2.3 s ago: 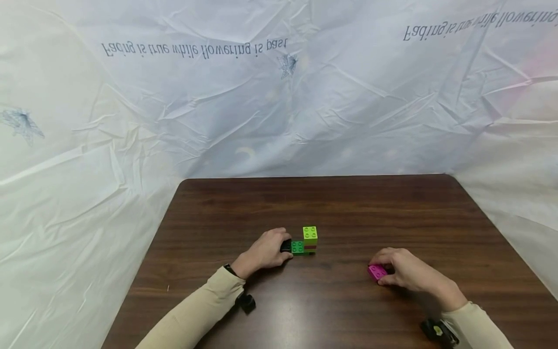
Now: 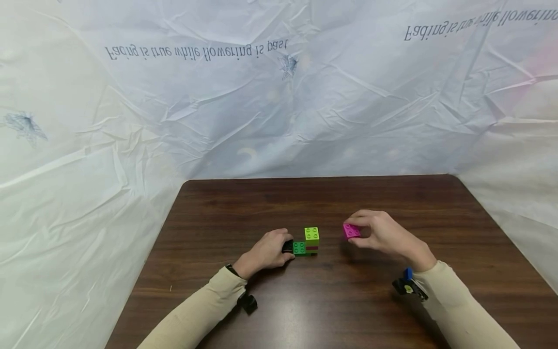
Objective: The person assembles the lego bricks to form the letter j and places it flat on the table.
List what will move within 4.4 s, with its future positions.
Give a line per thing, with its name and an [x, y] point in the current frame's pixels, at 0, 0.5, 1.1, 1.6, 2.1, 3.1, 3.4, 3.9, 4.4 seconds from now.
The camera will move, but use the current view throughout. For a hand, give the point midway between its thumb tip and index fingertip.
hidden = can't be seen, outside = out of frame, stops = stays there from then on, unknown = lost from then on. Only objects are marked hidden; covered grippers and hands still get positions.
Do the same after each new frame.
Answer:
pink square lego brick: [351, 231] [343, 223] [329, 220] [319, 225] [312, 229] [313, 231] [313, 230] [313, 230] [313, 223]
right hand: [350, 235] [343, 228] [326, 226] [317, 230] [311, 233] [310, 236] [310, 236] [310, 235] [310, 228]

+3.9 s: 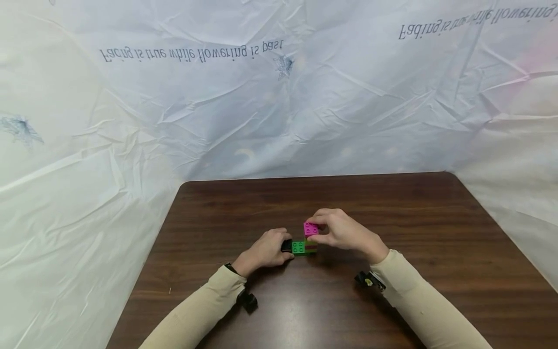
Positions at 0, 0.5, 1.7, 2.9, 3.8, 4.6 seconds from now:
pink square lego brick: [311, 230] [311, 223] [308, 214] [308, 215] [309, 222] [310, 226]
right hand: [309, 235] [308, 228] [307, 219] [308, 219] [309, 228] [309, 231]

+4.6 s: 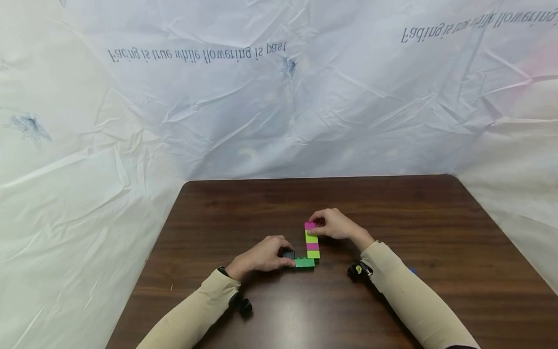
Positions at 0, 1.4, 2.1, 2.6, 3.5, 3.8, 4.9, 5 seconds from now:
right hand: [310, 231] [310, 232] [324, 222] [345, 220] [383, 234] [391, 243] [408, 272] [408, 273]

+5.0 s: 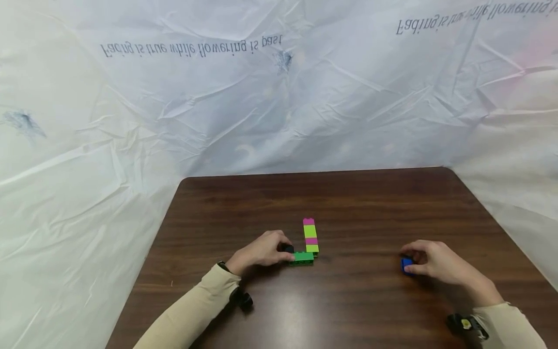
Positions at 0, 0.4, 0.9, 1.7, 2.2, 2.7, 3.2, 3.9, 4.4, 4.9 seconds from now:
blue lego brick: [407, 265] [407, 264] [403, 258] [373, 234] [344, 215] [330, 209] [318, 205] [310, 207] [306, 208] [306, 212]
right hand: [406, 264] [405, 267] [403, 262] [375, 236] [346, 218] [331, 212] [319, 207] [309, 209] [307, 211] [307, 214]

